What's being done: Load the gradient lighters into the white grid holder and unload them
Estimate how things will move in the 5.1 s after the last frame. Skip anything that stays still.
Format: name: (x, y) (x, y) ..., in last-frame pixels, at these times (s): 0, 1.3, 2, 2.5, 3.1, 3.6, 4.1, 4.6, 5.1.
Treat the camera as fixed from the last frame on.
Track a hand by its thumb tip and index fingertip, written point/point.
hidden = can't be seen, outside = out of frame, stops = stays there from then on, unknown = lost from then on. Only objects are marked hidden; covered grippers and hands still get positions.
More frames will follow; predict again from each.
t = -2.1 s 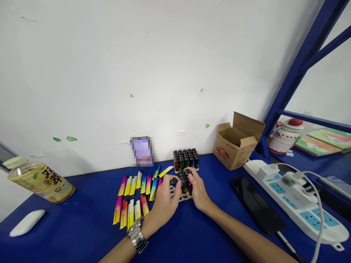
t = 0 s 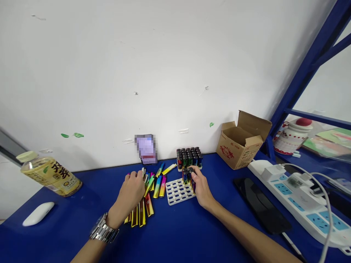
white grid holder: (180, 191) (180, 191) (180, 191) (182, 188) (168, 191) (178, 215) (180, 223) (187, 230) (178, 211)
bunch of gradient lighters: (190, 179) (191, 182) (192, 184) (194, 179) (181, 187) (176, 178) (177, 182) (177, 188) (177, 188)
handful of gradient lighters: (144, 175) (139, 177) (136, 181) (134, 184) stops
left hand: (141, 178)/(144, 179) (143, 179)/(141, 181) (149, 186)/(146, 174) (175, 203)/(171, 188) (179, 206)/(156, 177) (182, 237)/(171, 195) (184, 250)/(171, 197) (175, 247)/(171, 213) (168, 218)/(168, 208)
right hand: (193, 173)/(187, 172) (194, 172)/(187, 174) (192, 175)/(186, 171) (188, 171)/(193, 166) (182, 182)/(186, 171) (176, 182)/(172, 175) (164, 189)/(162, 179) (179, 209)/(176, 204) (178, 236)/(170, 217)

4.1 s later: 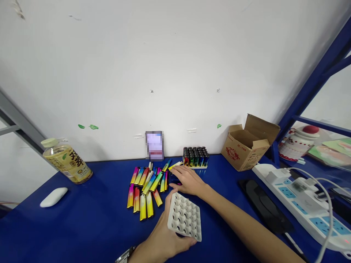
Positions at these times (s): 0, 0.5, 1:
white grid holder: (185, 217) (191, 224) (184, 205)
left hand: (190, 240)/(178, 190) (181, 237)/(178, 206) (175, 209)/(175, 201)
right hand: (171, 183)/(169, 174) (187, 201)/(183, 197) (185, 226)/(178, 208)

